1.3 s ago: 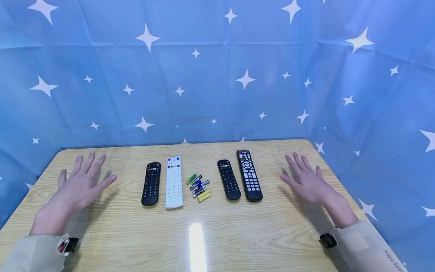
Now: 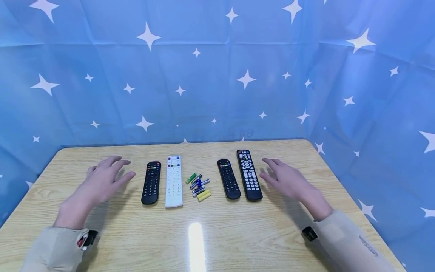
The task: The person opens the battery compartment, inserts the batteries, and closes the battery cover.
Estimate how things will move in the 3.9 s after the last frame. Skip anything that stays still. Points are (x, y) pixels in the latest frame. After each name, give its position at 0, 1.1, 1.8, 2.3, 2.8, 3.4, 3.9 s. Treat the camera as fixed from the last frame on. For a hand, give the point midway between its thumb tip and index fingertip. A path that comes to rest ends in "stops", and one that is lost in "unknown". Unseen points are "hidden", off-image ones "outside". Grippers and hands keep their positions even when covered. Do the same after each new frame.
long black remote control: (249, 175) (249, 175) (251, 175) (252, 172) (248, 168) (244, 165) (246, 163)
left hand: (138, 167) (158, 168) (165, 168) (168, 168) (172, 170) (177, 172) (179, 173)
right hand: (267, 166) (250, 161) (250, 163) (253, 157) (250, 153) (247, 147) (249, 144)

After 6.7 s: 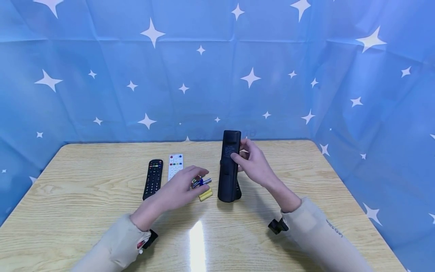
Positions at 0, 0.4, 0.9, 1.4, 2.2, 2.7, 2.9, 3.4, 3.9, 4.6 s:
long black remote control: (229, 166) (223, 170) (220, 170) (219, 170) (220, 169) (219, 171) (219, 171) (221, 168) stops
black battery cover: (226, 188) (221, 192) (216, 192) (216, 193) (214, 191) (214, 191) (215, 190) (215, 191) (214, 190) (209, 188)

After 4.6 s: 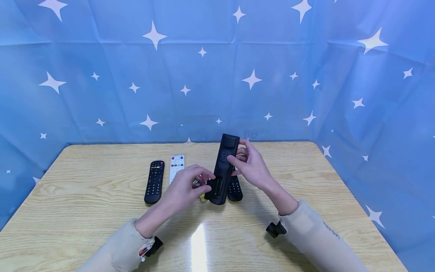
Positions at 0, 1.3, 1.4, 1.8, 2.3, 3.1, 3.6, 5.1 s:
long black remote control: (224, 169) (230, 165) stops
black battery cover: (210, 190) (193, 220) (193, 220) (192, 222) stops
left hand: (218, 184) (204, 213) (203, 214) (202, 218) (209, 207) (215, 199) (213, 202) (211, 201)
right hand: (235, 149) (242, 145) stops

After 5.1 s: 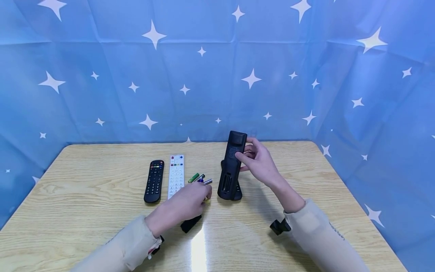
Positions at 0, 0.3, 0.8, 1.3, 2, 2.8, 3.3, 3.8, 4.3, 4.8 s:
yellow battery: (206, 198) (209, 198) (215, 192) (219, 188) (220, 185) (222, 187) (222, 187) stops
left hand: (210, 201) (214, 198) (222, 192) (226, 190) (227, 189) (228, 189) (228, 186) stops

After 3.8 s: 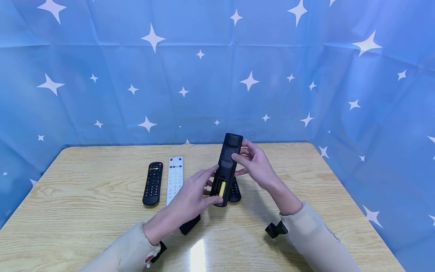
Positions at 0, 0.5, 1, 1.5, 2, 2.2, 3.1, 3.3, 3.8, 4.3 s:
left hand: (226, 182) (226, 182) (227, 184) (227, 184) (224, 179) (224, 179) (214, 192) (213, 197) stops

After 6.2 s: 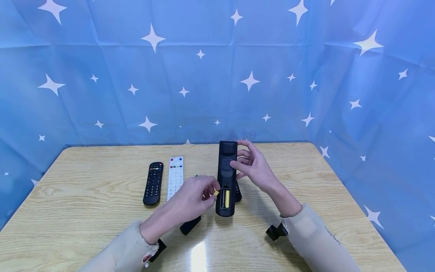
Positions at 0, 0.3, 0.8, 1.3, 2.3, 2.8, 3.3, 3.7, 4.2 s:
left hand: (222, 195) (224, 194) (228, 193) (229, 194) (223, 183) stops

